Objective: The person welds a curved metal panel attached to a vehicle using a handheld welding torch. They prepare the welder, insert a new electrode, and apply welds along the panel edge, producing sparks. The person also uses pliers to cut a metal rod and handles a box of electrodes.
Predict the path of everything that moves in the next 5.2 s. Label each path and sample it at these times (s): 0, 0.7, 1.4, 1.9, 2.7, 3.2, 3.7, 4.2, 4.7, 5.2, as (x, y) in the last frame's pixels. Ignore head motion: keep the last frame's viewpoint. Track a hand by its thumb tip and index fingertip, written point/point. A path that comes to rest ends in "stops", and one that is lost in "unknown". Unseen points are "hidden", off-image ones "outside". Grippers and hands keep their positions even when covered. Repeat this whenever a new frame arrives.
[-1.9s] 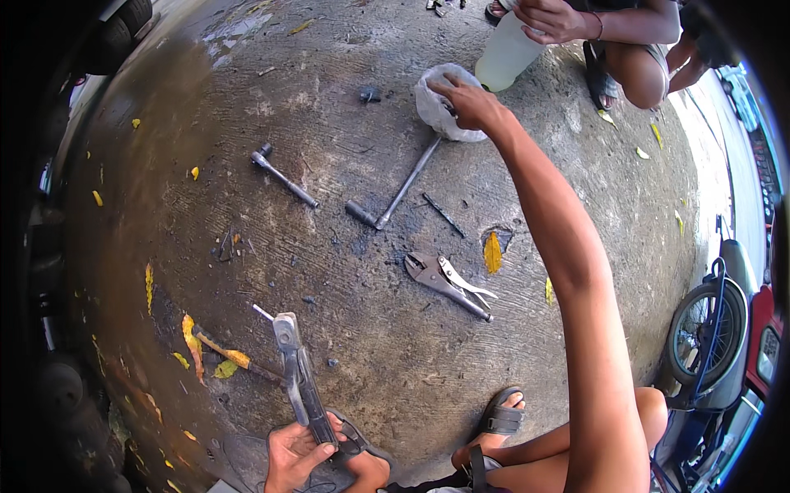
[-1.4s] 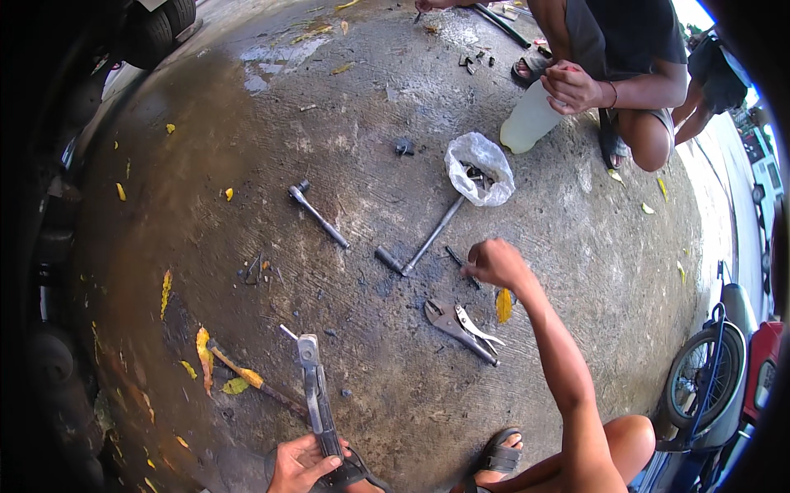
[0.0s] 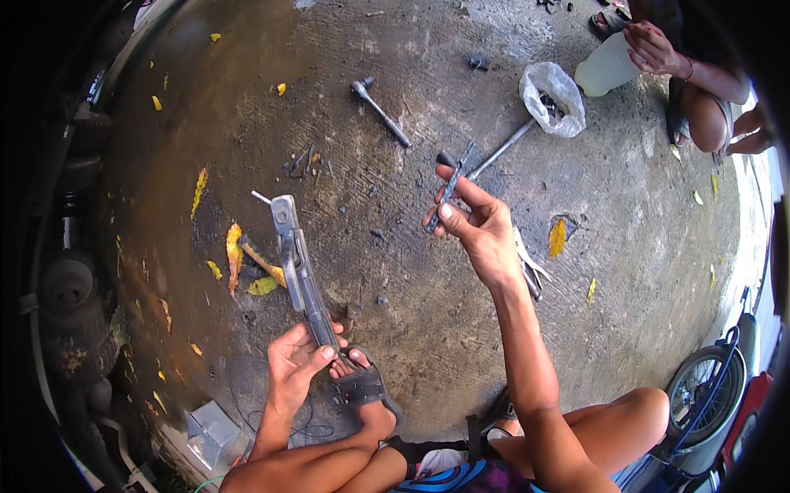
welding electrode holder: (304, 277) (316, 290) (311, 306) (308, 305) (309, 305) (306, 307) (310, 303) (308, 309) (282, 326) (289, 317)
short dark metal rod: (449, 187) (492, 128) stops
left hand: (332, 350)/(331, 324) (343, 361)/(339, 338) (337, 373)/(339, 354) (335, 374)/(335, 356) (335, 372)/(337, 356) (334, 375)/(334, 358) (338, 374)/(337, 355) (335, 382)/(335, 363) (317, 390)/(314, 372) (323, 390)/(319, 364)
right hand: (439, 210)/(441, 173) (503, 125)/(508, 115) (533, 35)/(547, 21) (535, 35)/(548, 20) (536, 35)/(548, 21) (537, 31)/(544, 22) (480, 121)/(482, 120) (510, 103)/(514, 102) (444, 96)/(452, 91) (416, 147)/(420, 143)

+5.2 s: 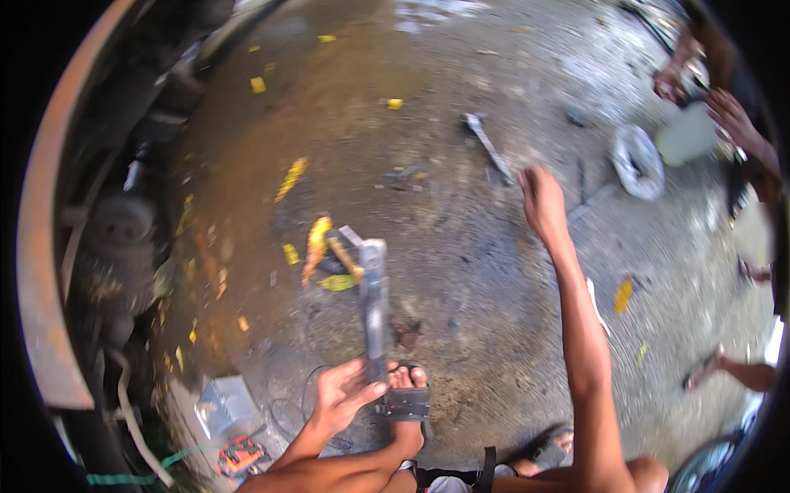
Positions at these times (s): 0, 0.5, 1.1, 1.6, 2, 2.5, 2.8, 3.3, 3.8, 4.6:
welding electrode holder: (374, 311) (379, 318) (421, 275) (478, 240) (468, 240) (471, 243) (464, 249) (465, 249) (457, 251) (439, 249)
short dark metal rod: hidden hidden (361, 326) (96, 222) (68, 228) (65, 221) (69, 199) hidden hidden hidden
left hand: (386, 388)/(389, 363) (386, 387)/(395, 359) (351, 365)/(352, 341) (100, 265)/(103, 231) (70, 273)/(71, 248) (65, 244)/(62, 225) (67, 227)/(72, 207) (62, 256)/(54, 239) (66, 255)/(53, 236) (71, 249)/(64, 243)
right hand: (525, 184)/(529, 181) (399, 321)/(392, 322) (408, 324)/(411, 310) (462, 280)/(463, 275) (449, 285)/(453, 275) (450, 290)/(454, 282) (445, 297)/(452, 283) (445, 298)/(453, 282) (440, 298)/(443, 286) (421, 301)/(430, 281)

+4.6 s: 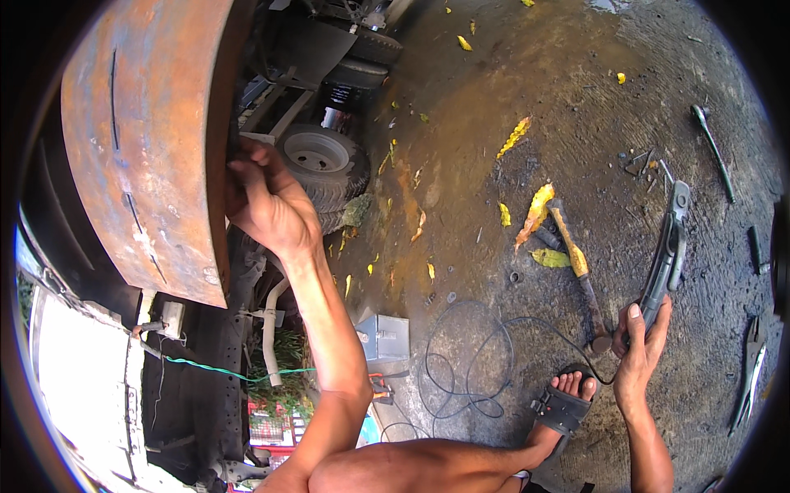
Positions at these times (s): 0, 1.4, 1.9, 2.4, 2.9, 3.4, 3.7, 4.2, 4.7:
welding electrode holder: (667, 255) (677, 256) (679, 254) (680, 251) (685, 252) (680, 252) (673, 249) (666, 242) (626, 237)
short dark metal rod: hidden (252, 119) (309, 90) (300, 89) (253, 109) (235, 141) (229, 144) (218, 150) (206, 157)
left hand: (243, 157)/(233, 150) (257, 147)/(246, 126) (312, 111)/(318, 81) (326, 101)/(318, 73) (259, 137)/(260, 113) (236, 162)/(231, 147) (232, 166)/(227, 151) (219, 171)/(220, 159) (209, 176)/(210, 157)
right hand: (637, 308)/(648, 288) (646, 310)/(655, 290) (648, 305)/(659, 285) (650, 305)/(661, 284) (653, 307)/(663, 285) (647, 306)/(658, 285) (642, 305)/(653, 285) (638, 296)/(648, 277) (598, 294)/(602, 274)

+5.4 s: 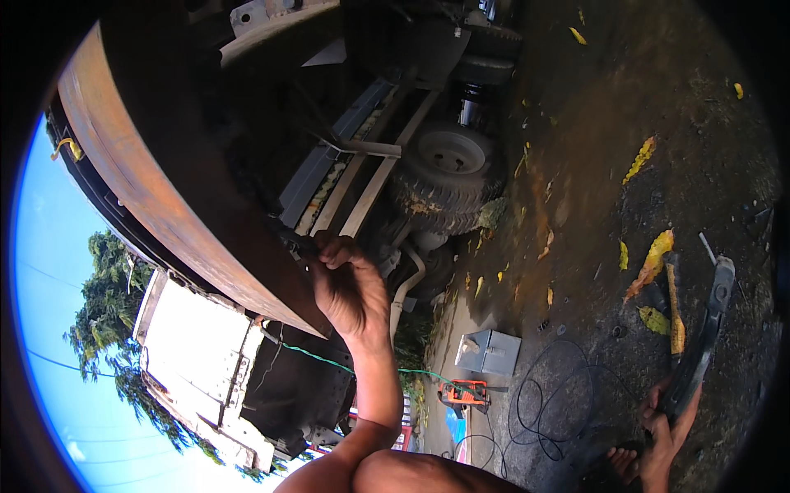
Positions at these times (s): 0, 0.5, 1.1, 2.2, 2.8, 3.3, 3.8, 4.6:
welding electrode holder: (701, 341) (697, 348) (685, 355) (676, 347) (668, 357) (653, 357) (645, 368) (543, 340)
left hand: (305, 266)/(306, 247) (304, 261)/(310, 244) (310, 272)/(307, 256) (315, 275)/(309, 244) (314, 266)/(294, 231) (307, 256)/(301, 236) (306, 235)/(300, 225) (321, 262)/(315, 267)
right hand: (656, 413)/(686, 360) (678, 402)/(698, 357) (672, 405)/(689, 364) (663, 404)/(680, 361) (654, 410)/(670, 368) (641, 410)/(660, 367) (631, 418)/(652, 371) (546, 411)/(559, 351)

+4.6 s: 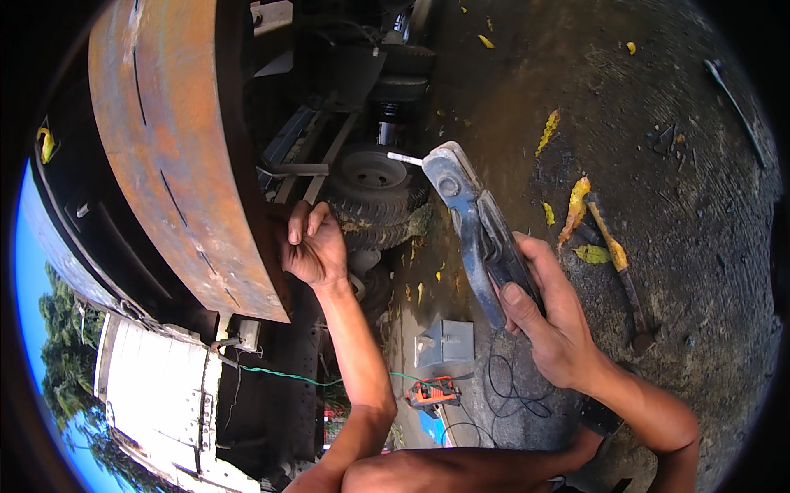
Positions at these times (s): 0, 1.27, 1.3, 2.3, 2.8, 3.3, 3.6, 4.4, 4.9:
welding electrode holder: (484, 234) (358, 193) (355, 191) (329, 186) (335, 188) (352, 199) (399, 170) (327, 195) (343, 183)
left hand: (279, 229)/(273, 237) outside outside outside outside (265, 481)/(227, 467) (329, 381)/(296, 273) (357, 344)/(315, 248) (347, 352)/(337, 250)
right hand: (509, 286)/(502, 249) (347, 274)/(382, 188) (346, 274)/(380, 189) (323, 252)/(350, 187) (328, 252)/(350, 191) (381, 192)/(354, 205) (397, 220)/(401, 181) (336, 246)/(329, 188) (379, 209)/(346, 212)

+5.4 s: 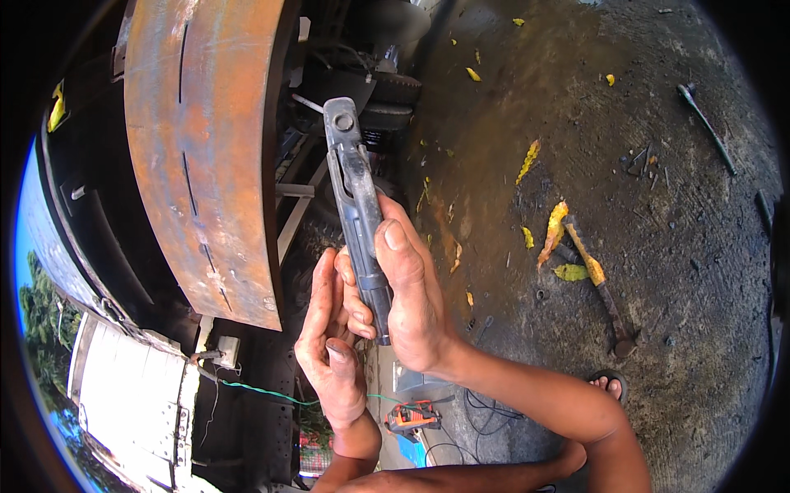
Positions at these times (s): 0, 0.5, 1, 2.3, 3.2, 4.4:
welding electrode holder: (355, 207) (350, 207) (382, 209) (382, 198) (345, 201) (342, 205)
left hand: (333, 346)/(323, 260) (330, 349)/(317, 261) (347, 342)/(343, 260) (340, 343)/(333, 265) (326, 348)/(322, 272) (323, 349)/(320, 272)
right hand: (390, 222)/(350, 202) (388, 220)/(345, 195) (410, 231)/(382, 194) (397, 223)/(367, 196) (372, 235)/(348, 192) (359, 237)/(338, 205)

